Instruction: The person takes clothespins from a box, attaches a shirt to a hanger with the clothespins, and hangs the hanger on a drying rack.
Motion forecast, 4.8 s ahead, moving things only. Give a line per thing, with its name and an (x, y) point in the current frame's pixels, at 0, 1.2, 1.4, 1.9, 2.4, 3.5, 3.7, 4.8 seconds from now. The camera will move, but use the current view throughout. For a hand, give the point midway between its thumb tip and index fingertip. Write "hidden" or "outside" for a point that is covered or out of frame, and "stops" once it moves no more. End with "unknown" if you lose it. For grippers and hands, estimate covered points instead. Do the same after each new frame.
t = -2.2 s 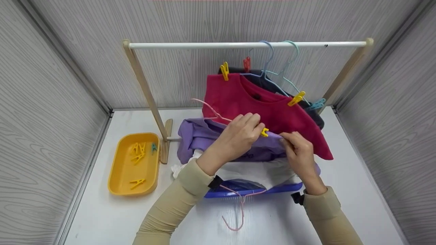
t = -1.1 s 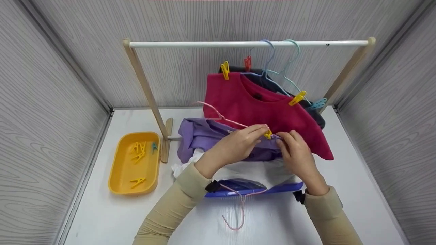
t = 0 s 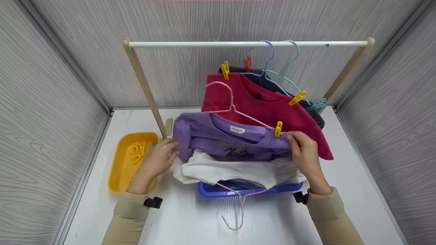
pink wire hanger: (232, 109) (251, 102) (251, 102) (249, 103) (249, 104) stops
yellow clothespin: (279, 129) (297, 125) stops
yellow clothespin: (138, 157) hidden hidden (143, 164) hidden (143, 138) (145, 135) (167, 118)
left hand: (177, 145) (141, 158) (142, 159) (142, 164) unknown
right hand: (283, 133) (301, 129) stops

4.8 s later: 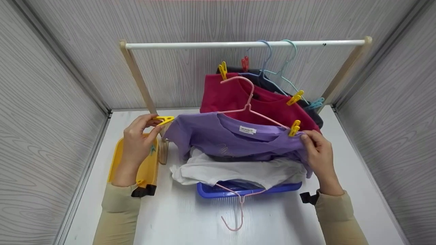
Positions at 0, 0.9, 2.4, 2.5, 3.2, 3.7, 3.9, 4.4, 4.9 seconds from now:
purple T-shirt: (236, 144) (235, 144) (237, 145) (236, 145) (236, 146) (237, 142) (238, 140) (238, 136) (239, 133)
pink wire hanger: (248, 108) (247, 108) (245, 111) (245, 111) (243, 112) (244, 99) (246, 93) (245, 86) (247, 77)
yellow clothespin: (295, 128) (294, 128) (292, 130) (292, 130) (291, 130) (289, 123) (290, 119) (289, 114) (291, 107)
yellow clothespin: (164, 120) (177, 119) (188, 117) (188, 116) (186, 120) (187, 109) (189, 104) (187, 98) (188, 88)
left hand: (158, 118) (170, 116) (185, 111) (184, 111) (179, 119) (178, 110) (179, 106) (178, 100) (178, 90)
right hand: (299, 132) (298, 132) (297, 134) (297, 133) (295, 134) (296, 130) (296, 127) (295, 121) (297, 115)

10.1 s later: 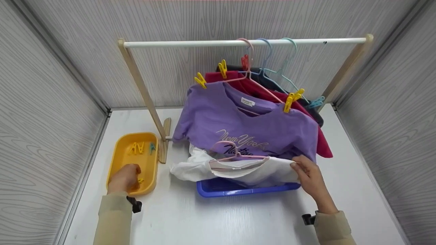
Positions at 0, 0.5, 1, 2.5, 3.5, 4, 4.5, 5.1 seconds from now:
white T-shirt: (238, 172) (238, 171) (238, 171) (235, 151) stops
pink wire hanger: (238, 155) (238, 152) (238, 151) (236, 112) (232, 105) (232, 106) (230, 107) (228, 109)
yellow clothespin: (140, 181) (140, 180) (139, 173) (146, 144) (158, 139) (166, 137) (183, 138) (215, 137)
left hand: (138, 171) (136, 174) (136, 171) (142, 143) (155, 137) (160, 135) (177, 134) (212, 134)
right hand: (288, 160) (288, 159) (288, 159) (289, 139) (285, 134) (285, 135) stops

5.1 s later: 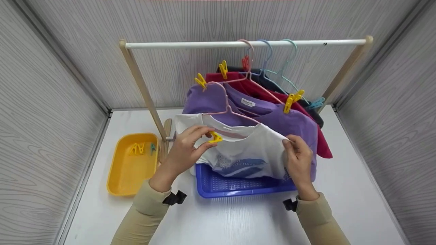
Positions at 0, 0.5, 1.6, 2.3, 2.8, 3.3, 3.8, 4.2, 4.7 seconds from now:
white T-shirt: (234, 152) (235, 154) (215, 146) (212, 146) (237, 154) stops
pink wire hanger: (228, 110) (227, 110) (224, 113) (223, 114) (225, 114) (227, 114) (235, 112) stops
yellow clothespin: (215, 137) (238, 137) (268, 136) (269, 133) (270, 133) (274, 134) (281, 133) stops
left hand: (212, 135) (236, 134) (268, 129) (263, 135) (230, 136) (191, 135) (154, 137) (139, 140) (140, 146)
right hand: (281, 137) (280, 137) (277, 139) (277, 140) (277, 140) (280, 141) (286, 142) stops

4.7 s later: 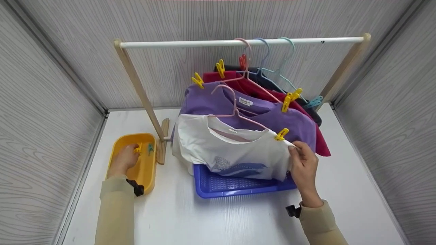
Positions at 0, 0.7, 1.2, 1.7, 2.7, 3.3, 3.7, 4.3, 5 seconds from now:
pink wire hanger: (236, 112) (235, 112) (236, 112) (235, 112) (237, 113) (251, 106) (254, 110) (250, 120) (249, 120)
yellow clothespin: (282, 134) (282, 135) (281, 134) (281, 134) (284, 134) (298, 129) (297, 131) (295, 136) (296, 136)
yellow clothespin: (138, 148) (142, 151) hidden hidden (135, 144) (139, 130) (147, 125) (162, 126) (170, 126)
left hand: (137, 146) (143, 150) (144, 155) (144, 165) (136, 143) (141, 128) (145, 120) (160, 122) (166, 123)
right hand: (287, 143) (286, 143) (287, 143) (286, 143) (288, 143) (299, 136) (298, 138) stops

